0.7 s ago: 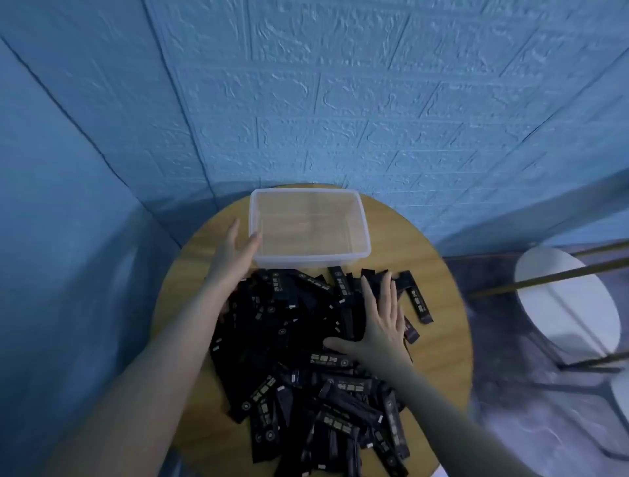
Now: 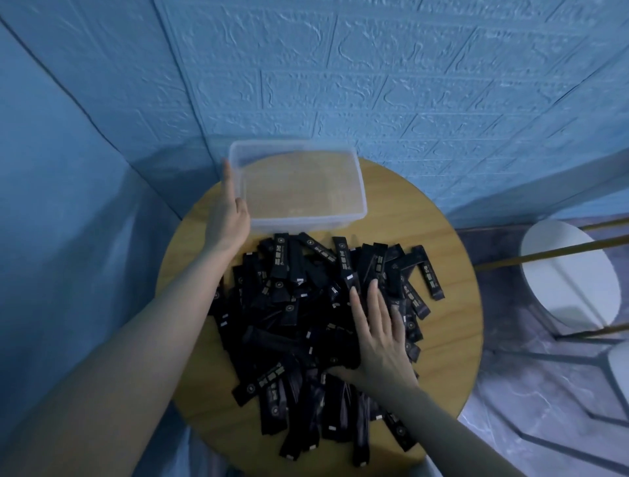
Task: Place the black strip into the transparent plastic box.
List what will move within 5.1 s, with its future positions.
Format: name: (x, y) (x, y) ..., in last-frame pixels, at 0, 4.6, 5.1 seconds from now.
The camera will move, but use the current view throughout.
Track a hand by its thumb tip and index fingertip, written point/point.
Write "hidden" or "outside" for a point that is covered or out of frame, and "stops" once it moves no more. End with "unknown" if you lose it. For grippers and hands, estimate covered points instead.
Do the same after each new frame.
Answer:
right hand: (323, 376)/(357, 291) (341, 316)/(376, 270) (367, 301)/(375, 270)

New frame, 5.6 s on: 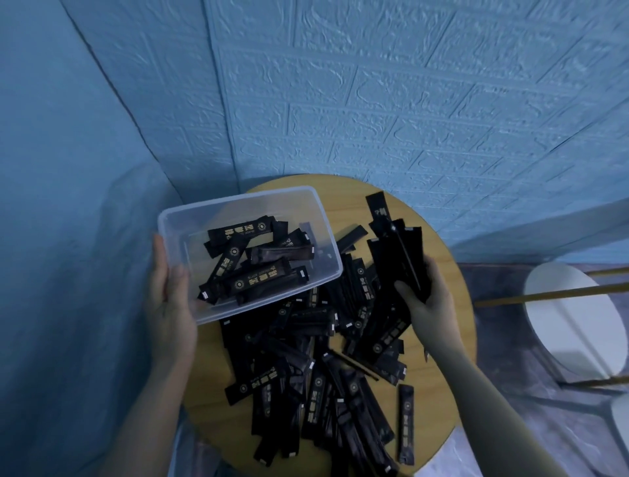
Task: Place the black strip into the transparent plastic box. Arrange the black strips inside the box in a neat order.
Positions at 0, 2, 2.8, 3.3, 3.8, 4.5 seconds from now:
transparent plastic box: (250, 253) (316, 290) (359, 360) (325, 339) (328, 407) outside
bunch of black strip sachets: (399, 258) (311, 316) (347, 384) (299, 353) (320, 406) outside
left hand: (170, 260)/(146, 231) (235, 282)/(208, 240) (275, 347)/(253, 308) (234, 334)/(214, 295) (258, 414)/(243, 395) outside
right hand: (395, 282)/(401, 252) (387, 322)/(416, 258) (359, 290)/(349, 276) (307, 376)/(302, 289) (351, 407)/(338, 343) outside/(372, 457)

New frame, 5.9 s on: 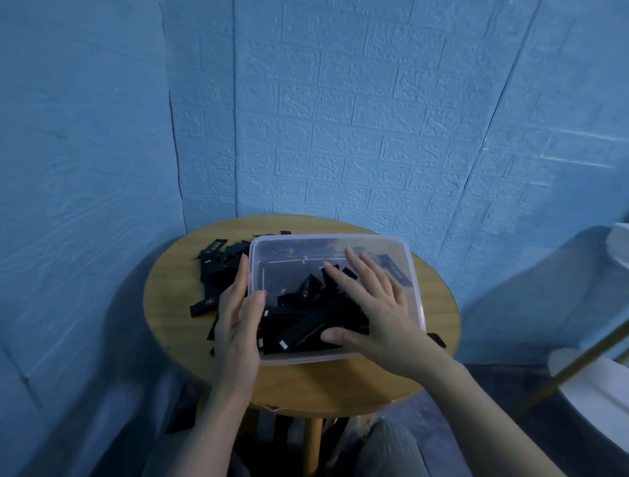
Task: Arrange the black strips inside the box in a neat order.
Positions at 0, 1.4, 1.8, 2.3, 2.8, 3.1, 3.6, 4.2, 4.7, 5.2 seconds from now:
right hand: (320, 333)/(319, 265) (365, 284)/(368, 265) (342, 280)/(335, 266) (341, 263)/(348, 262) (312, 329)/(309, 287) (310, 308)/(310, 280) (311, 332)/(341, 275) (327, 317)/(354, 286) (368, 289)/(363, 289) (314, 300)/(317, 283)

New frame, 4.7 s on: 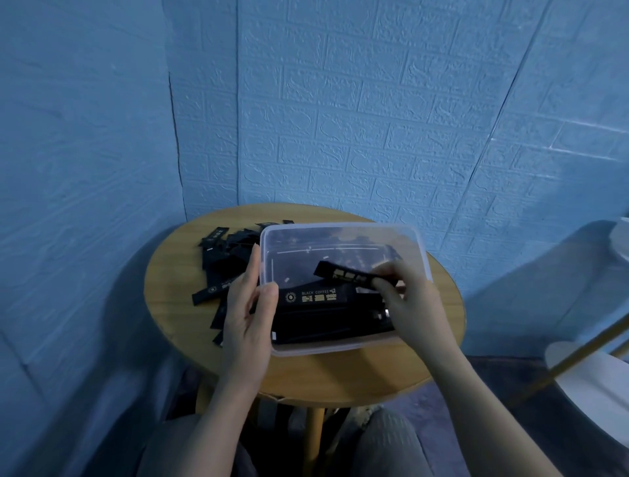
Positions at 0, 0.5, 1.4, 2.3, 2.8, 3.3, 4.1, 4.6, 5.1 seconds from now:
right hand: (376, 279)/(371, 279) (321, 290)/(323, 273) (348, 291)/(364, 262) (341, 366)/(365, 309) (350, 338)/(366, 277) (334, 331)/(361, 278) (321, 274)/(331, 244) (332, 300)/(366, 281) (318, 340)/(350, 251)

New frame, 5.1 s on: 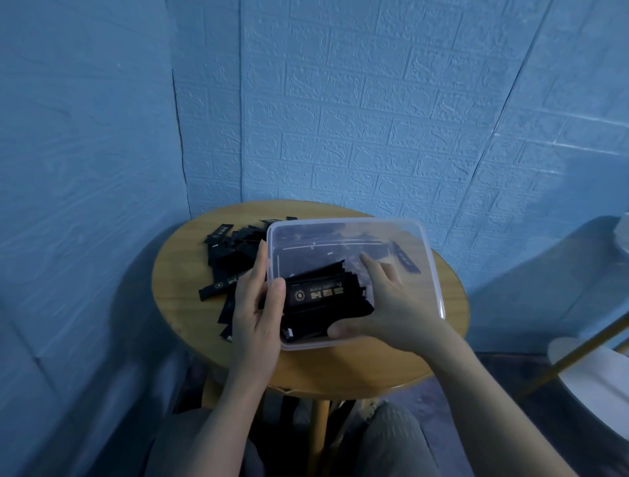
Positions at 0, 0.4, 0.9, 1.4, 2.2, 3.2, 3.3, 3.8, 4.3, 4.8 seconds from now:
transparent plastic box: (354, 283) (354, 284) (347, 278) (349, 280) (346, 278) (366, 291) stops
bunch of black strip sachets: (321, 303) (318, 307) (317, 301) (321, 304) (325, 284) (344, 284) (338, 284) (328, 287) stops
left hand: (277, 282)/(263, 245) (280, 280)/(264, 245) (276, 279)/(258, 242) (276, 279)/(260, 239) (275, 279)/(256, 239) (294, 288)/(264, 240) (306, 307)/(272, 243) (313, 313)/(294, 257) (306, 313)/(287, 255) (304, 314)/(290, 256)
right hand: (324, 334)/(355, 247) (315, 327)/(287, 262) (307, 313)/(303, 269) (317, 325)/(302, 243) (306, 308)/(328, 274) (315, 281)/(340, 266) (313, 282)/(345, 270) (310, 289)/(340, 270) (326, 290)/(356, 276) (320, 288)/(357, 275)

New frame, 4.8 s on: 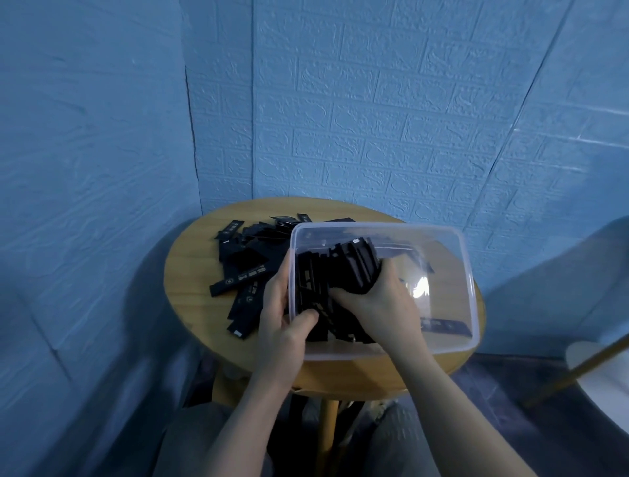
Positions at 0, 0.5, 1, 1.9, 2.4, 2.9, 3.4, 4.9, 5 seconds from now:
bunch of black strip sachets: (342, 288) (348, 292) (359, 293) stops
right hand: (331, 287)/(369, 274) (345, 288)/(380, 238) (327, 289)/(335, 292) (311, 293)/(334, 296) (301, 300)/(314, 303) (302, 294)/(324, 298) (320, 305)/(312, 289) (315, 298)/(313, 281) (317, 297)/(314, 280)

